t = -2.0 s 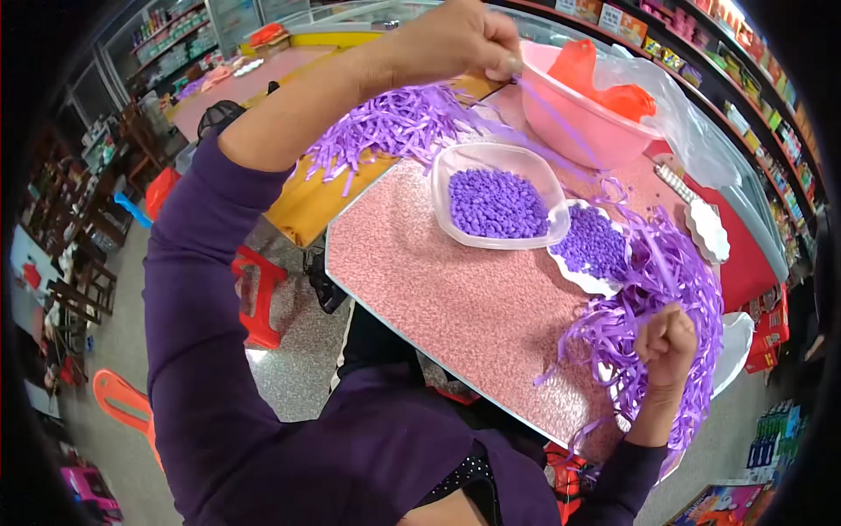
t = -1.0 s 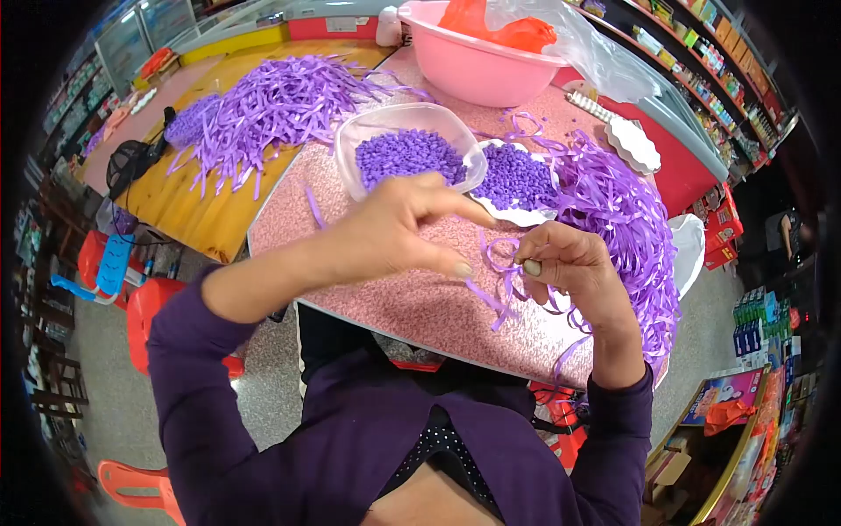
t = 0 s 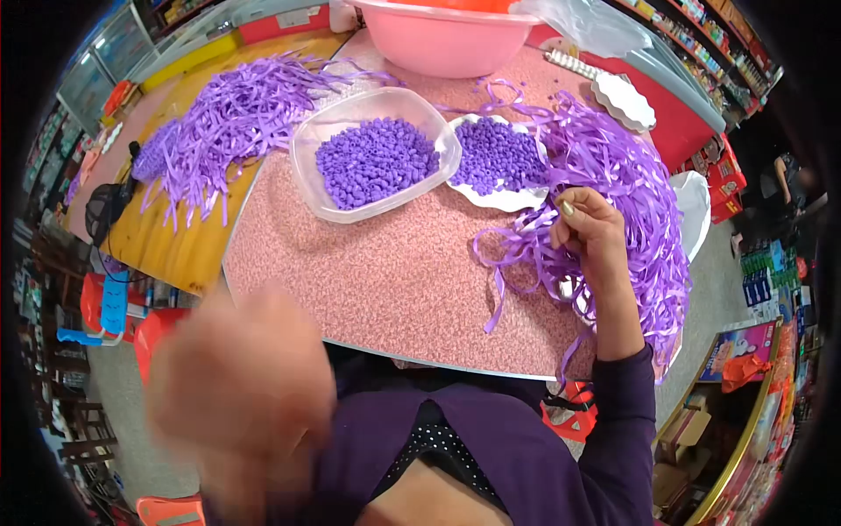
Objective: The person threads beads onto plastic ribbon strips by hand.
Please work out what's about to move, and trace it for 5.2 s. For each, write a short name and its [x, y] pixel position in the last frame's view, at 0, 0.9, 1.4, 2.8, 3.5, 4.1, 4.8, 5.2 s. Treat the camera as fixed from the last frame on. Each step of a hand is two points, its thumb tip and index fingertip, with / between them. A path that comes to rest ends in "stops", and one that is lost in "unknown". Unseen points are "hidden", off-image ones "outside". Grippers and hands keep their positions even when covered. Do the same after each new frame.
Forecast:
thin metal threading needle: [553, 201] [541, 230] [577, 218] [543, 219] [527, 228] [529, 240] stops
small purple bead: hidden hidden hidden [523, 210] [524, 228] [525, 235] [515, 240] [516, 240]
left hand: [296, 275]/[277, 287] [468, 478]/[435, 453] [442, 517]/[434, 472] [517, 207]/[530, 197] [519, 231]/[521, 219] [517, 243]/[520, 229] [518, 253]/[509, 240] [521, 254]/[514, 242]
right hand: [565, 201]/[560, 199] [546, 230]/[543, 230] [589, 219]/[581, 215] [563, 226]/[561, 215] [543, 240]/[542, 232] [542, 242]/[541, 228] [531, 256]/[530, 245] [535, 252]/[534, 243]

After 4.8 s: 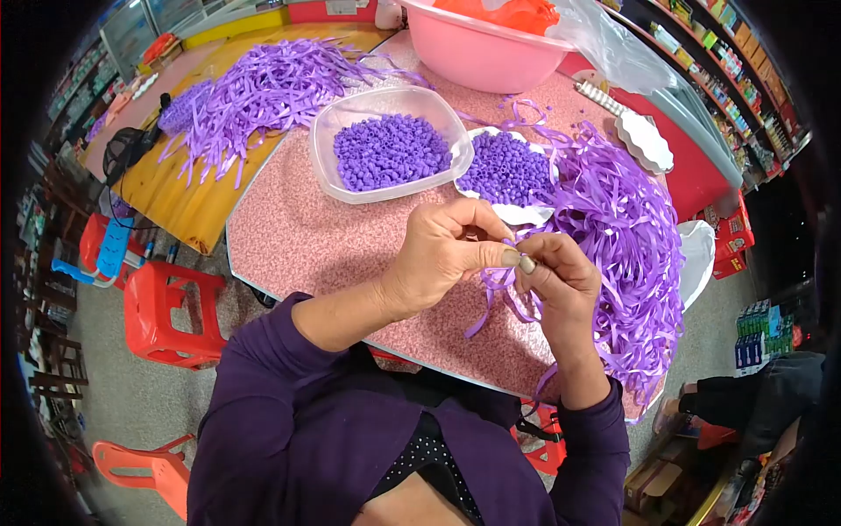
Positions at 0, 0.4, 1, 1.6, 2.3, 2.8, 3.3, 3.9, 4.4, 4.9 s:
thin metal threading needle: [518, 252] [519, 251] [522, 250] [521, 254] [542, 246] [529, 246] [546, 238] [580, 222] stops
small purple bead: [510, 245] [509, 244] [511, 243] [514, 249] [540, 236] [524, 240] hidden hidden hidden hidden
left hand: [510, 258]/[504, 244] [513, 258]/[508, 245] [513, 259]/[514, 245] [503, 246]/[517, 242] [530, 232]/[536, 231] [517, 245]/[528, 230] [541, 231]/[544, 227] [506, 188]/[502, 188] [499, 191]/[500, 190] [506, 198]/[502, 195]
right hand: [523, 265]/[524, 253] [528, 261]/[528, 252] [530, 266]/[532, 252] [531, 266]/[532, 257] [553, 255]/[556, 247] [540, 261]/[540, 250] [549, 251]/[548, 239] [587, 231]/[585, 222] stops

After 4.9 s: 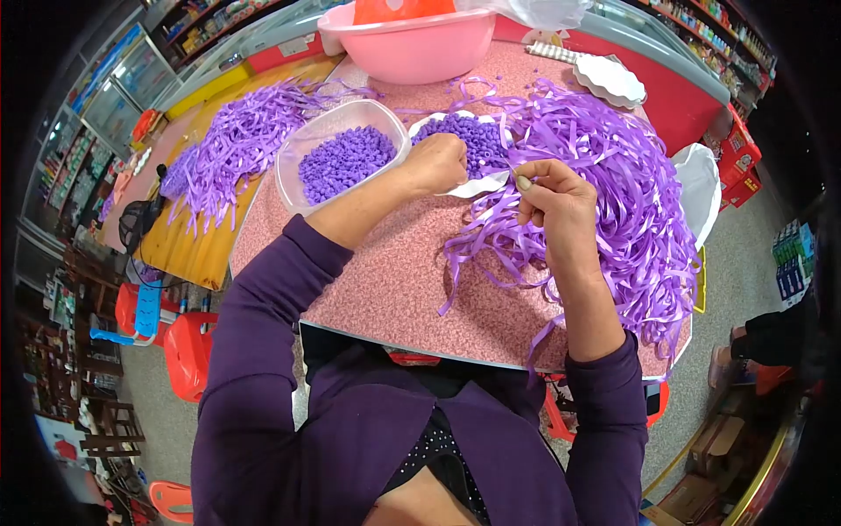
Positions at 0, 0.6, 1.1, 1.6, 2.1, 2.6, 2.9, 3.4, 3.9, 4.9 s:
thin metal threading needle: [513, 175] [487, 185] [458, 188] [451, 185] [450, 186] [450, 189] [451, 187] [454, 191] [457, 196] [522, 172]
small purple bead: hidden [460, 157] [444, 175] [439, 174] [433, 173] [431, 178] [434, 180] [443, 185] [441, 189] hidden
left hand: [459, 174]/[455, 172] [446, 155]/[457, 148] [428, 174]/[442, 164] [424, 173]/[438, 162] [423, 177]/[432, 167] [423, 182]/[427, 169] [425, 184]/[435, 171] [431, 189]/[443, 177] [438, 197]/[437, 185] [451, 142]/[448, 139]
right hand: [523, 181]/[517, 173] [499, 196]/[494, 186] [470, 195]/[469, 187] [465, 196]/[462, 186] [462, 193]/[460, 184] [462, 200]/[460, 190] [463, 199]/[459, 188] [466, 202]/[464, 189] [466, 207]/[465, 193] [533, 183]/[528, 176]

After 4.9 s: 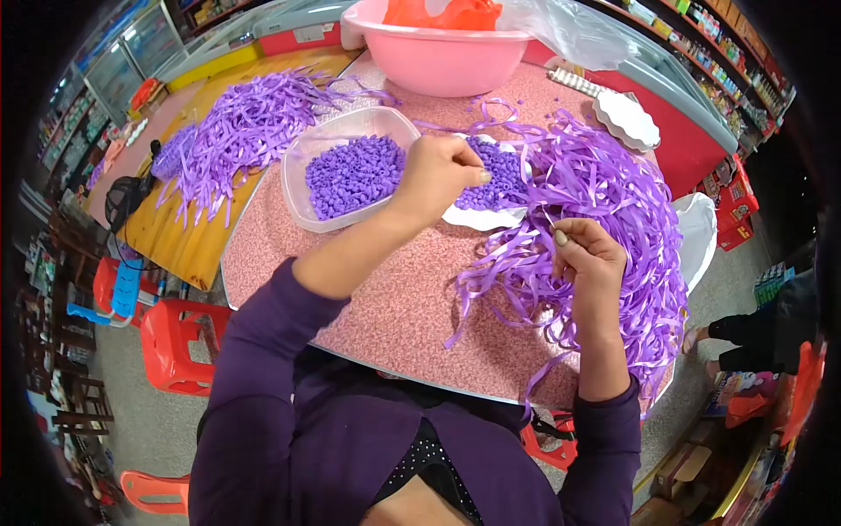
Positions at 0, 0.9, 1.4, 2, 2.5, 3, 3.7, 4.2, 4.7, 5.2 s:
thin metal threading needle: [549, 221] [562, 236] [520, 238] [498, 243] [493, 252] [486, 257] [487, 252] [489, 239] [455, 251] [453, 245]
small purple bead: hidden hidden [488, 218] [491, 239] [485, 247] [477, 252] hidden hidden hidden hidden
left hand: [480, 175]/[478, 171] [495, 168]/[497, 164] [474, 217]/[492, 208] [482, 244]/[493, 230] [485, 259]/[491, 242] [479, 263]/[480, 247] [484, 262]/[488, 244] [326, 173]/[321, 164] [336, 198]/[338, 189] [380, 209]/[382, 196]
right hand: [559, 233]/[555, 225] [571, 244]/[567, 237] [533, 251]/[534, 242] [514, 252]/[512, 242] [500, 260]/[498, 254] [491, 262]/[488, 259] [494, 266]/[495, 247] [505, 242]/[498, 235] [473, 255]/[459, 243] [477, 259]/[466, 245]

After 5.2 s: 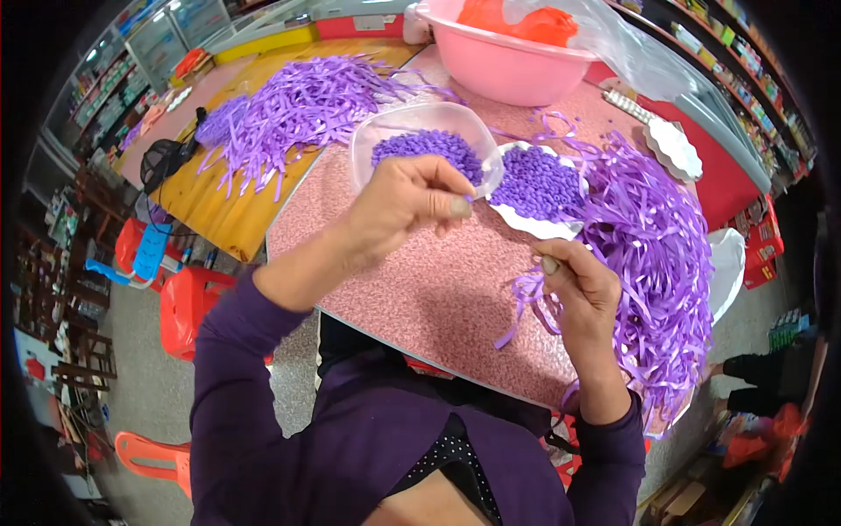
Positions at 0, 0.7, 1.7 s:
thin metal threading needle: [528, 247] [522, 254] [571, 232]
small purple bead: [469, 199] [505, 248] hidden
left hand: [465, 203]/[466, 190] [499, 253]/[503, 236] [497, 294]/[506, 293]
right hand: [549, 264]/[541, 250] [544, 266]/[542, 255] [587, 237]/[573, 239]

